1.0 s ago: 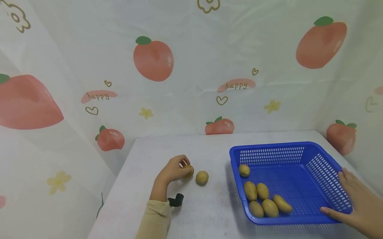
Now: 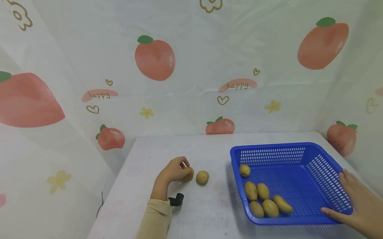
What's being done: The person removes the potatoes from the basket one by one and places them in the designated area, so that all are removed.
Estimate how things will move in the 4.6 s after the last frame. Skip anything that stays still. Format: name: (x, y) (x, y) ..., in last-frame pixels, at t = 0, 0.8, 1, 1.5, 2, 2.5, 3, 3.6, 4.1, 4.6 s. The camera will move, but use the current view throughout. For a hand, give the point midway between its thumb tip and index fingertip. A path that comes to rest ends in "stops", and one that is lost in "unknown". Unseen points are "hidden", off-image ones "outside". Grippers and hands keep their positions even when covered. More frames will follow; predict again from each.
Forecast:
left hand: (188, 171) (185, 169) (184, 169) (183, 167) (186, 161) (208, 157) (235, 155) (258, 155) (280, 158) (298, 169)

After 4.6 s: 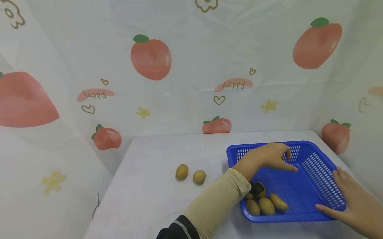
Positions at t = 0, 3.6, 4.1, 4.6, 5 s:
elongated potato: (278, 202) hidden hidden hidden (282, 185)

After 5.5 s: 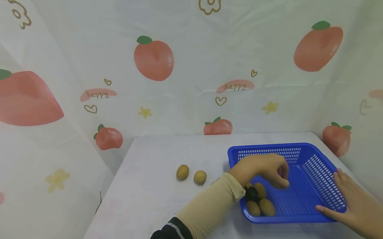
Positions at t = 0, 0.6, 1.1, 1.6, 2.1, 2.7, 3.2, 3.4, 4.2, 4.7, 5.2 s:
elongated potato: (273, 179) (262, 172) (246, 165) (220, 160) (193, 158) (175, 160) (171, 163) (170, 163) (165, 167) (164, 168) (164, 170)
left hand: (284, 187) (267, 175) (250, 167) (224, 162) (196, 160) (177, 161) (173, 163) (172, 163) (165, 166) (165, 168) (164, 170)

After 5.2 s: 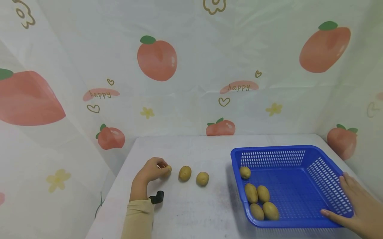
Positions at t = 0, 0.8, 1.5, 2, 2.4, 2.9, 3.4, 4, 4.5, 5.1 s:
left hand: (166, 171) (166, 172) (164, 172) (164, 174) (164, 175) (164, 174) (165, 170) (186, 163) (223, 162) (256, 165)

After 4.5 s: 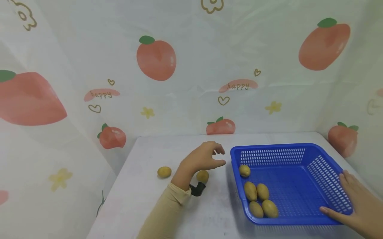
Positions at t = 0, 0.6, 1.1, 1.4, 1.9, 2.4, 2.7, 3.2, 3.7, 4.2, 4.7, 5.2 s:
left hand: (222, 160) (255, 163) (272, 166) (275, 170) (276, 178) (275, 182) (274, 186) (272, 190) (269, 193) stops

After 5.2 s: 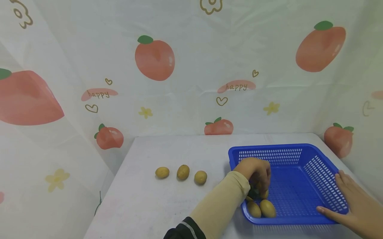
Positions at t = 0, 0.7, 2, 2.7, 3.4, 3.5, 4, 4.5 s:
oval potato: (263, 191) (268, 183) (246, 167) (222, 169) (207, 184) (206, 187) (202, 194) (200, 197)
left hand: (266, 193) (271, 183) (248, 169) (223, 171) (207, 186) (206, 188) (201, 195) (200, 198)

